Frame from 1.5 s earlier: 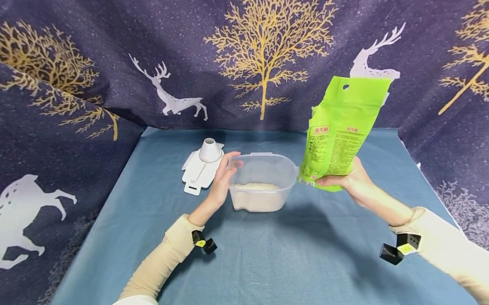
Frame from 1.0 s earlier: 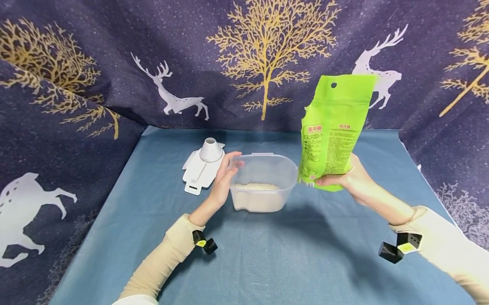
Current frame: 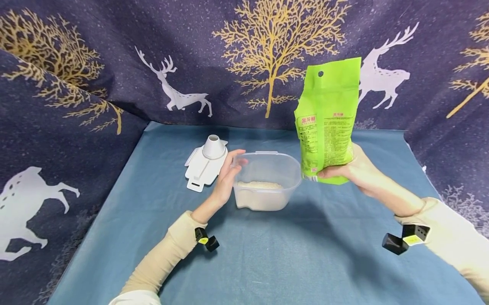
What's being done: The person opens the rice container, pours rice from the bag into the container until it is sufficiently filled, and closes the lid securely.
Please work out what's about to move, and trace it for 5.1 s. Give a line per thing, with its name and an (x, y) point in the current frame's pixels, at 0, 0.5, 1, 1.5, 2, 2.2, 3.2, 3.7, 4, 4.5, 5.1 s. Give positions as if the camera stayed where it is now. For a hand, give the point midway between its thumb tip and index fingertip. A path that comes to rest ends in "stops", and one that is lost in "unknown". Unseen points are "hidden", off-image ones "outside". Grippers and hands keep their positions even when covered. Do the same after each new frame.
green rice bag: (328, 123) (315, 119) (316, 142) (301, 162) (300, 162) (298, 163) (296, 164) stops
right hand: (318, 164) (309, 159) (323, 181) (317, 187) (318, 185) (319, 184) (316, 184) stops

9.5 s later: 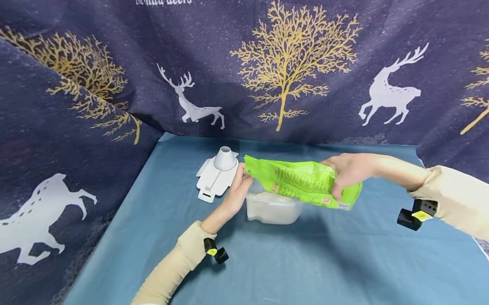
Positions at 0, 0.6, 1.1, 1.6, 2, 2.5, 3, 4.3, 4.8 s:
left hand: (253, 172) (254, 171) (251, 168) (252, 168) (252, 168) (253, 169) (254, 172) (253, 184) (253, 172)

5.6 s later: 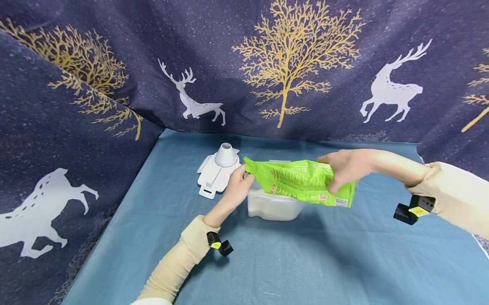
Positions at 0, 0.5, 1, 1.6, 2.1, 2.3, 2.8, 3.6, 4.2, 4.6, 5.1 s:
green rice bag: (300, 180) (301, 180) (302, 181) (302, 183) (303, 178) (304, 177) (306, 174) stops
right hand: (322, 177) (330, 174) (333, 177) (329, 181) (334, 175) (335, 172) (337, 167) stops

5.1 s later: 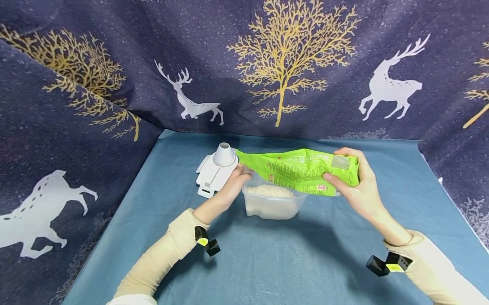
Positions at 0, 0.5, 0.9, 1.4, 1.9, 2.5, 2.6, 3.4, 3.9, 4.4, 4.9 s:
left hand: (253, 166) (247, 176) (247, 175) (249, 173) (250, 169) stops

